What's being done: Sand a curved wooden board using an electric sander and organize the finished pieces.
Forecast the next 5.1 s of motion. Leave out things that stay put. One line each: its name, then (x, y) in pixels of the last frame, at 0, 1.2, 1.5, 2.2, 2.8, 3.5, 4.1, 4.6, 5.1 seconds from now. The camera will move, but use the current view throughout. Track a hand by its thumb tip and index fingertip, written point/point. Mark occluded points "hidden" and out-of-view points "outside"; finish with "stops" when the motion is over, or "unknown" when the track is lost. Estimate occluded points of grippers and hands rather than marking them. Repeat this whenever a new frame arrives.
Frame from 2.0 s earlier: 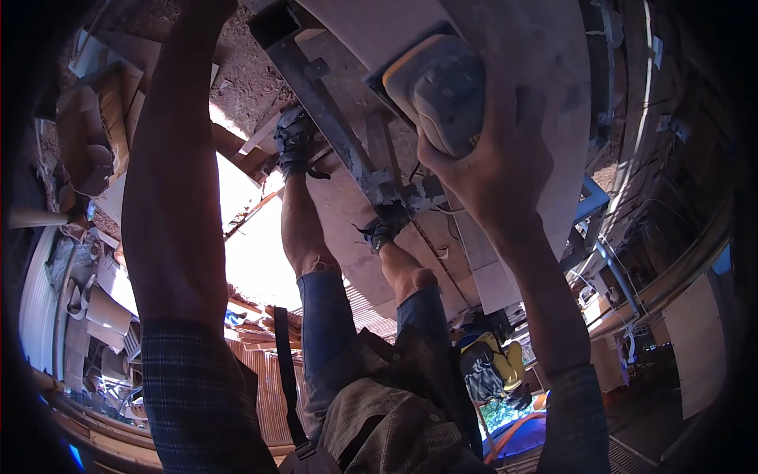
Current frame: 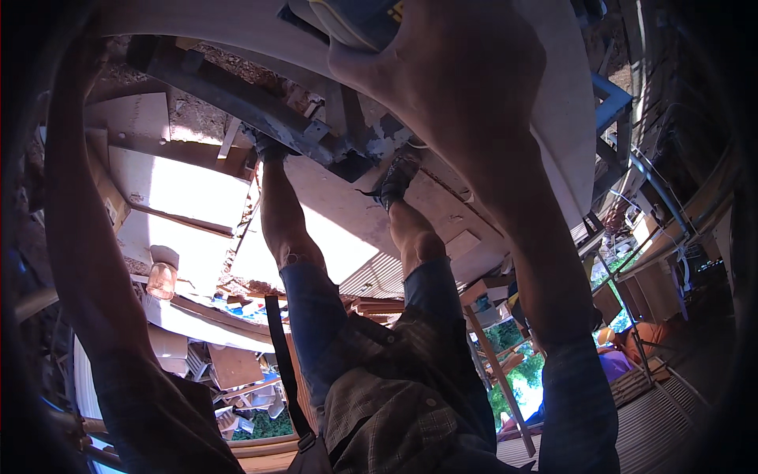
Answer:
yellow and grey electric sander: (349, 18) (354, 62) (505, 159) (443, 112) (479, 119) (535, 176) (554, 211) (559, 211) (552, 194)
curved wooden board: (284, 36) (262, 20) (289, 25) (255, 13) (329, 38) (433, 104) (434, 108) (426, 106) (415, 103)
right hand: (341, 56)/outside (376, 118)/(419, 24) (501, 193)/(549, 162) (441, 152)/(503, 96) (463, 155)/(534, 123) (525, 184)/(567, 195) (557, 218)/(569, 228) (563, 214)/(572, 222) (552, 200)/(575, 214)

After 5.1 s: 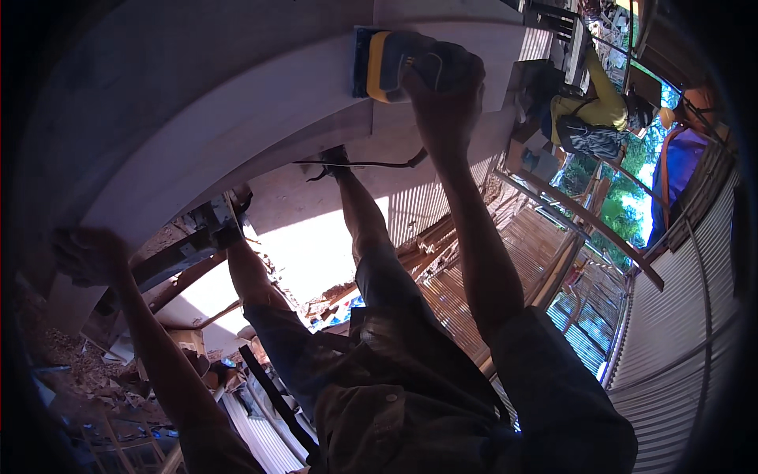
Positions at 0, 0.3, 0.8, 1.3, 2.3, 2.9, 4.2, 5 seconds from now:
yellow and grey electric sander: (400, 65) (499, 50) (408, 51) (483, 41) (397, 90) (344, 70) (490, 67) (521, 53)
curved wooden board: (237, 124) (252, 117) (240, 126) (235, 117) (222, 92) (232, 104) (297, 84) (304, 84)
right hand: (404, 73)/(460, 52) (511, 48)/(523, 56) (422, 57)/(468, 47) (497, 41)/(511, 44) (407, 109)/(463, 75) (347, 110)/(422, 45) (505, 64)/(524, 81) (536, 52)/(544, 58)

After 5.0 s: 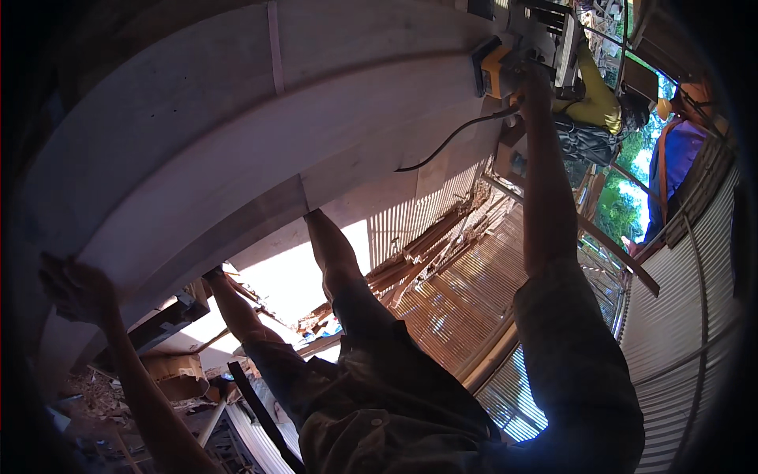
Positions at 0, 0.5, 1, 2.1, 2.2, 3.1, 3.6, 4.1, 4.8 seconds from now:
yellow and grey electric sander: (500, 69) (388, 101) (496, 74) (451, 66) (415, 82) (389, 116) (327, 141) (336, 152) (362, 118)
curved wooden board: (243, 152) (235, 154) (247, 148) (190, 180) (185, 191) (189, 183) (187, 184) (168, 201) (171, 185)
left hand: (73, 255)/(48, 248) (73, 255)/(49, 249) (69, 256)/(47, 250) (71, 257)/(46, 251) (70, 262)/(45, 256) (70, 266)/(46, 258) (68, 267)/(43, 260) (67, 269)/(42, 261) (65, 270)/(43, 268)
right hand: (517, 68)/(528, 72) (415, 104)/(469, 102) (513, 77)/(518, 73) (461, 73)/(501, 71) (431, 86)/(475, 79) (413, 125)/(460, 105) (333, 165)/(395, 122) (351, 169)/(383, 144) (379, 132)/(427, 96)

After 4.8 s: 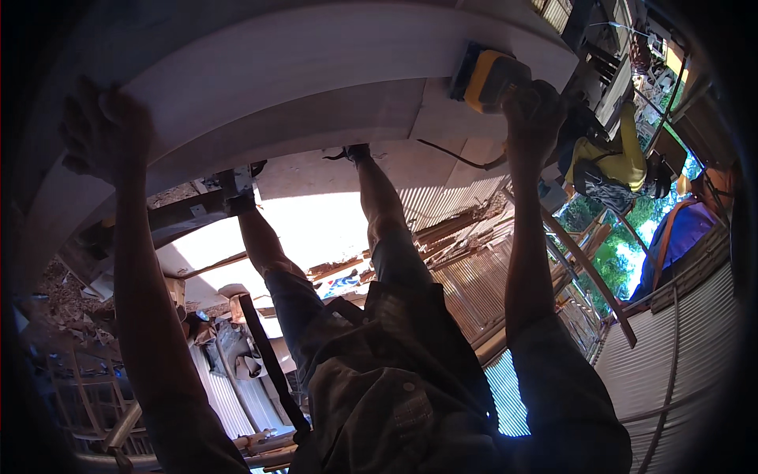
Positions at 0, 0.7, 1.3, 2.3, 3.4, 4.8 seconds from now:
yellow and grey electric sander: (491, 81) (533, 85) (525, 116) (479, 95) (438, 101) (525, 110)
curved wooden board: (290, 57) (320, 53) (296, 71) (288, 68) (276, 85) (336, 85)
left hand: (109, 93)/(82, 80) (103, 102)/(76, 89) (67, 142)/(47, 129) (91, 138)/(60, 144) (94, 135)/(65, 134) (62, 178)/(53, 169)
right hand: (505, 95)/(543, 87) (534, 101)/(581, 91) (535, 152)/(576, 115) (495, 134)/(517, 96) (451, 141)/(464, 104) (515, 134)/(550, 104)

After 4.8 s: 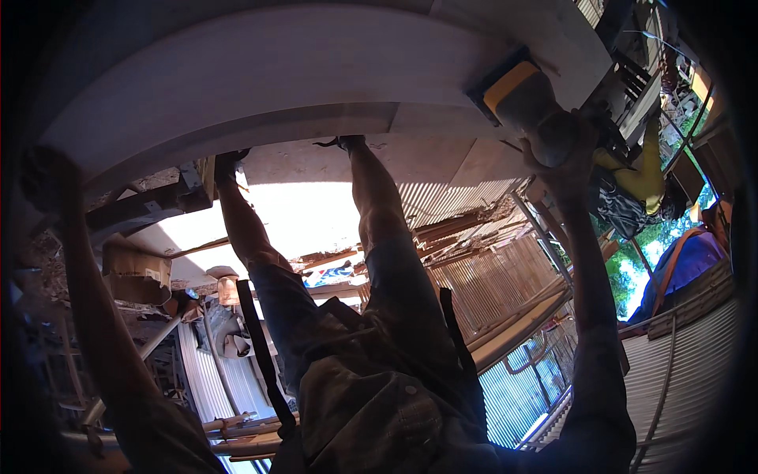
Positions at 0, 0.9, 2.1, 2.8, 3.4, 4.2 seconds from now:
yellow and grey electric sander: (521, 98) (508, 65) (384, 80) (172, 66) (495, 105) (500, 91)
curved wooden board: (278, 62) (205, 75) (186, 66) (132, 101) (195, 65) (201, 56)
right hand: (503, 128)/(558, 96) (519, 90)/(569, 85) (381, 114)/(491, 89) (174, 120)/outside (511, 117)/(527, 126) (533, 92)/(525, 99)

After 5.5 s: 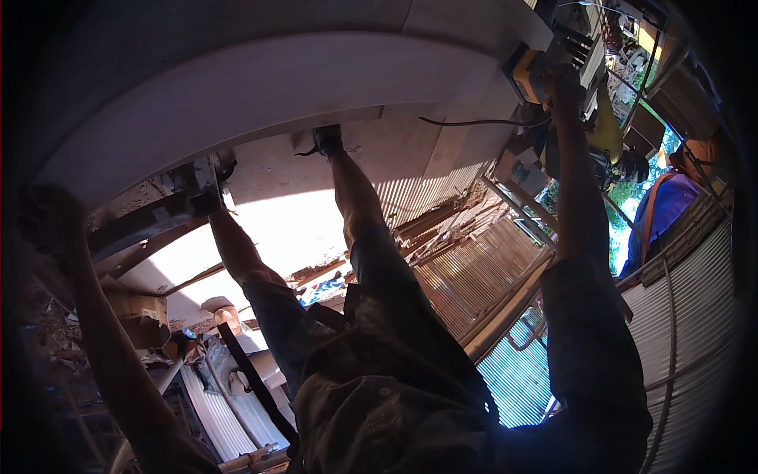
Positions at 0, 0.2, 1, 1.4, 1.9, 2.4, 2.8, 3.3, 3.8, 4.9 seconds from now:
yellow and grey electric sander: (531, 75) (538, 83) (465, 106) (425, 88) (480, 88) (475, 83) (468, 86) (518, 102) (497, 84) (357, 79)
curved wooden board: (255, 89) (242, 89) (303, 61) (277, 66) (295, 63) (294, 63) (294, 60) (293, 57) (265, 72) (121, 144)
left hand: (53, 193)/(36, 188) (41, 205)/(25, 201) (226, 37)/(179, 10) (221, 40)/(172, 15) (223, 35)/(173, 12) (217, 41)/(166, 17) unknown
right hand: (543, 87)/(549, 73) (556, 88)/(572, 85) (457, 138)/(518, 117) (407, 118)/(481, 89) (480, 100)/(521, 101) (484, 95)/(518, 96) (480, 99)/(517, 96) (522, 112)/(552, 115) (508, 103)/(550, 99) (396, 116)/(440, 46)

